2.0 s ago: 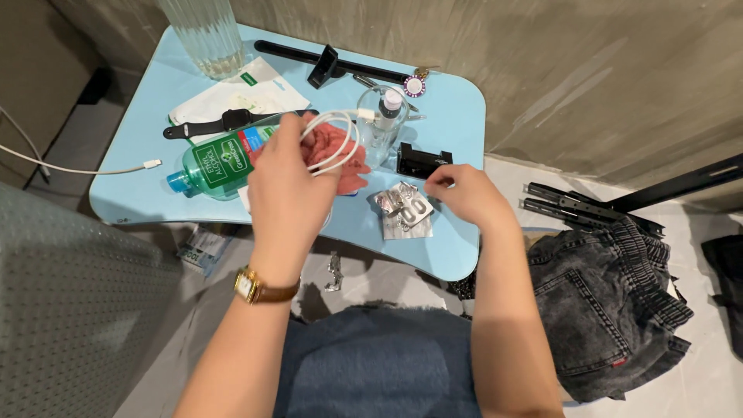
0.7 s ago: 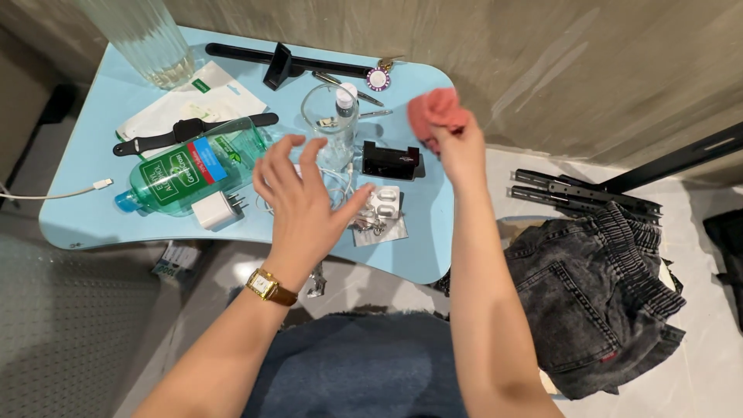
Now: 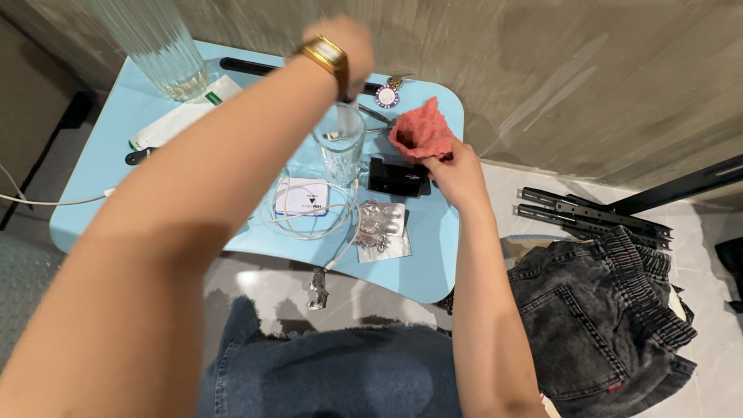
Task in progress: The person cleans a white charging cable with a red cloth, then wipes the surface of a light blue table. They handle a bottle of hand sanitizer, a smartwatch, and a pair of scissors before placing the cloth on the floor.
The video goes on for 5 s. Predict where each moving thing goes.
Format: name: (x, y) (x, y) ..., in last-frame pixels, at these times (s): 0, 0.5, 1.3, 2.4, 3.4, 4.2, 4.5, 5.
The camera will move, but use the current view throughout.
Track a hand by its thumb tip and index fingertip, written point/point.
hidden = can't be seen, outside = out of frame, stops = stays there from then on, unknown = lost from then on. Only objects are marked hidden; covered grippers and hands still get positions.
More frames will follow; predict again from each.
red cloth: (421, 132) (424, 132) (431, 141) (468, 117) (423, 113) (403, 106) (439, 138) (411, 109)
small dark bottle with white cap: (346, 114) (261, 79) (251, 65) stops
keys with poker chip keychain: (389, 94) (389, 94) (389, 94) (389, 94) (386, 72) (358, 48) (351, 75) (380, 68)
dark grey pen: (371, 114) (371, 114) (360, 108) (298, 129) stops
left hand: (348, 88)/(348, 67) (240, 40)/(242, 33) (339, 123)/(348, 101) (332, 105)/(329, 96) (371, 57)/(383, 64) (346, 36)/(359, 39) (334, 43)/(349, 49) (364, 42)/(380, 44)
right hand: (426, 158)/(429, 152) (427, 158)/(429, 149) (440, 149)/(447, 140) (463, 138)/(464, 119) (429, 119)/(423, 109) (391, 111)/(385, 102) (449, 154)/(436, 139) (382, 121)/(381, 111)

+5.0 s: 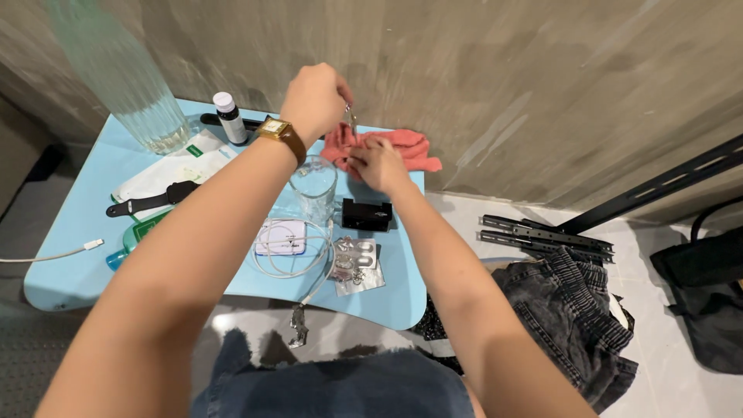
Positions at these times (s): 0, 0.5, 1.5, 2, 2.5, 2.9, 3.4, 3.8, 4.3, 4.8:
red cloth: (381, 149) (406, 171) (446, 169) (403, 175) (401, 224) (407, 225) (396, 222) (392, 197) (394, 201) (363, 267)
keys with poker chip keychain: (351, 118) hidden hidden hidden (367, 138) stops
black phone clamp: (367, 215) (367, 215) (417, 127) (406, 141) (404, 154) (411, 167) (394, 159) stops
silver pill blister packs: (356, 264) (356, 264) (356, 264) (356, 264) (356, 264) (356, 264) (370, 259) (374, 248) (361, 222) (355, 223)
left hand: (335, 98)/(349, 99) (382, 129)/(382, 124) (392, 116)/(394, 114) (390, 129)/(389, 126) (389, 144)/(391, 144) (398, 174)/(410, 160) (371, 290)/(367, 233) (353, 261)/(362, 238) (348, 247)/(349, 220) (348, 246)/(345, 219)
right hand: (355, 161)/(354, 153) (411, 187)/(408, 176) (449, 182)/(452, 169) (399, 191)/(391, 172) (416, 247)/(398, 224) (413, 249)/(399, 223) (409, 264)/(396, 227) (390, 234)/(393, 199) (385, 240)/(396, 205) (358, 308)/(351, 270)

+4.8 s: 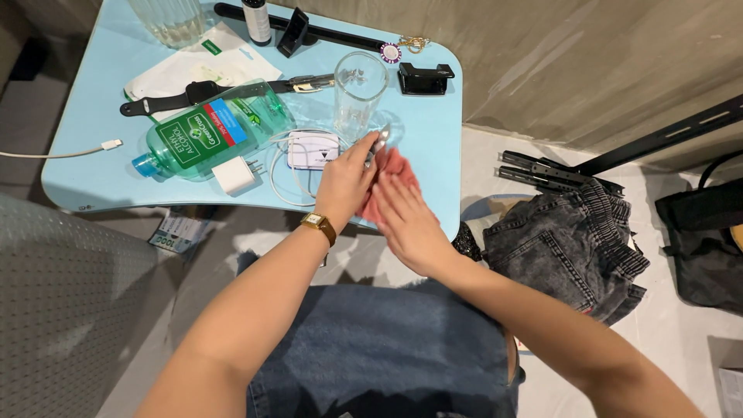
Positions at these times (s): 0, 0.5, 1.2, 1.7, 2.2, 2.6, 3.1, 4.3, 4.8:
red cloth: (390, 183) (428, 203) (461, 201) (513, 118) (507, 124) (510, 118) (513, 117) (472, 110) (429, 101)
silver pill blister packs: (378, 143) (382, 141) (411, 159) (414, 176) (412, 178) (418, 176) (424, 135) (416, 120) (416, 120)
clear drinking glass: (358, 92) (358, 92) (358, 92) (358, 92) (358, 92) (358, 92) (358, 92) (310, 13) outside
left hand: (375, 162)/(375, 132) (374, 163)/(377, 133) (384, 173)/(399, 147) (411, 211)/(415, 139) (408, 194)/(406, 132) (418, 186)/(406, 155) (422, 136)/(413, 113) (328, 9)/outside outside
right hand: (382, 224)/(378, 186) (447, 230)/(426, 208) (483, 211)/(468, 202) (534, 125)/(527, 105) (525, 125)/(518, 101) (529, 115)/(521, 92) (535, 112)/(526, 89) (495, 96)/(476, 79) (453, 83)/(433, 69)

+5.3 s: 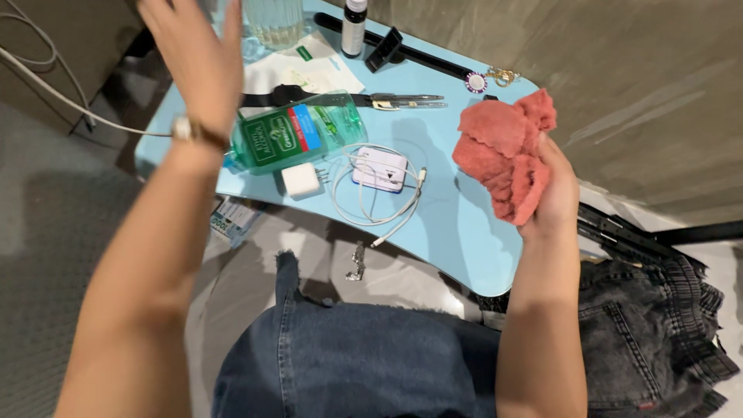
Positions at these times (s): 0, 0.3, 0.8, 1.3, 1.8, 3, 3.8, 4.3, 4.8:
red cloth: (505, 151) (526, 159) (589, 171) (592, 175) (585, 174) (595, 177) (594, 178) (522, 163) (507, 165)
coiled white charging cable: (376, 192) (376, 192) (387, 194) (402, 195) (422, 187) (471, 165) stops
small dark bottle with white cap: (354, 28) (354, 28) (354, 28) (354, 28) (354, 28) (354, 28) (342, 44) stops
lilac rectangular power bank: (378, 170) (378, 170) (386, 175) (399, 162) (403, 161) hidden (422, 168) stops
small black stand: (383, 50) (383, 50) (383, 50) (383, 50) (383, 50) (513, 104) stops
left hand: (239, 17)/outside (376, 227)/(404, 148) (372, 202)/(385, 149) (391, 178)/(400, 145) (404, 160)/(406, 138) (499, 99)/(502, 97) (340, 21)/outside (340, 20)/(337, 5) (357, 15)/outside
right hand: (544, 136)/(519, 118) (571, 143)/(542, 123) (637, 159)/(610, 132) (642, 161)/(614, 135) (633, 163)/(606, 139) (643, 169)/(617, 144) (641, 166)/(617, 142) (565, 151)/(541, 137) (547, 153)/(524, 139)

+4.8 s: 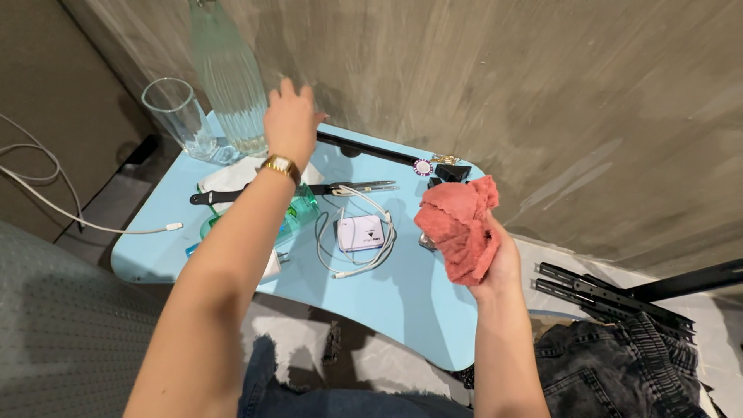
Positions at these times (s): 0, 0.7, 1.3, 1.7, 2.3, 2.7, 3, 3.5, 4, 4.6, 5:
red cloth: (460, 226) (480, 230) (496, 234) (495, 233) (495, 232) (495, 230) (496, 230) (502, 230) (507, 232) (514, 234) (516, 234)
coiled white charging cable: (354, 232) (354, 232) (354, 232) (354, 232) (370, 228) (384, 244) (375, 242) (375, 242) (373, 230) (379, 167) (406, 188)
lilac rectangular power bank: (360, 232) (360, 232) (360, 232) (360, 232) (360, 232) (360, 232) (360, 232) (360, 232) (375, 231) (388, 181) (394, 174)
dark grey pen: (363, 183) (379, 179) (379, 184) (379, 184) (379, 184) (379, 184) (382, 176) (412, 133) hidden hidden hidden
clear pen with label: (365, 189) (365, 189) (365, 189) (365, 189) (365, 189) (365, 189) (380, 180) (412, 133) hidden hidden hidden
left hand: (323, 116)/(307, 100) (368, 191)/(361, 182) (370, 222)/(377, 205) (351, 284)/(393, 191) (343, 261)/(361, 224) (386, 251)/(374, 229) (377, 190)/(362, 172) (386, 156)/(388, 142) (380, 264)/(353, 211) (371, 199)/(371, 178) (387, 194)/(391, 135)
right hand: (490, 214)/(471, 203) (514, 220)/(494, 208) (529, 219)/(508, 204) (526, 221)/(505, 206) (525, 220)/(507, 203) (524, 220)/(507, 203) (525, 219)/(507, 203) (532, 222)/(515, 205) (536, 223)/(519, 205) (547, 224)/(526, 207) (547, 225)/(529, 206)

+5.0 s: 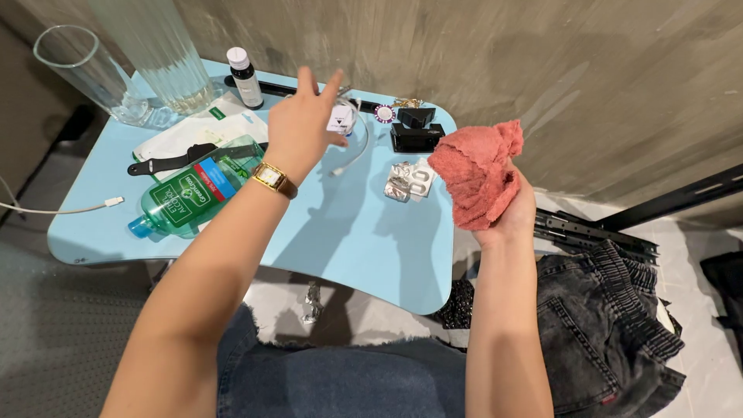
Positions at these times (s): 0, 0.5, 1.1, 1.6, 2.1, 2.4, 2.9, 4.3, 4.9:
coiled white charging cable: (351, 132) (273, 107) (273, 107) (273, 107) (273, 107) (273, 107) (273, 107) (311, 77) (322, 92)
dark grey pen: hidden hidden (318, 19) (354, 98) (362, 97) (361, 97) (360, 136) (360, 150) (360, 150)
clear pen with label: hidden hidden hidden (369, 100) (377, 99) (376, 100) (370, 139) (383, 154) (383, 154)
left hand: (342, 145)/(337, 77) (296, 100)/(295, 92) (300, 51)/(297, 38) (367, 85)/(378, 76) (378, 88)/(390, 77) (378, 90)/(388, 79) (383, 129)/(373, 124) (323, 114)/(324, 102) (303, 111)/(306, 115)
right hand: (506, 159)/(489, 141) (507, 158)/(488, 139) (505, 155)/(483, 136) (500, 156)/(475, 133) (500, 154)/(475, 132) (500, 154)/(475, 135) (499, 156)/(481, 139) (503, 156)/(485, 139) (506, 156)/(486, 138)

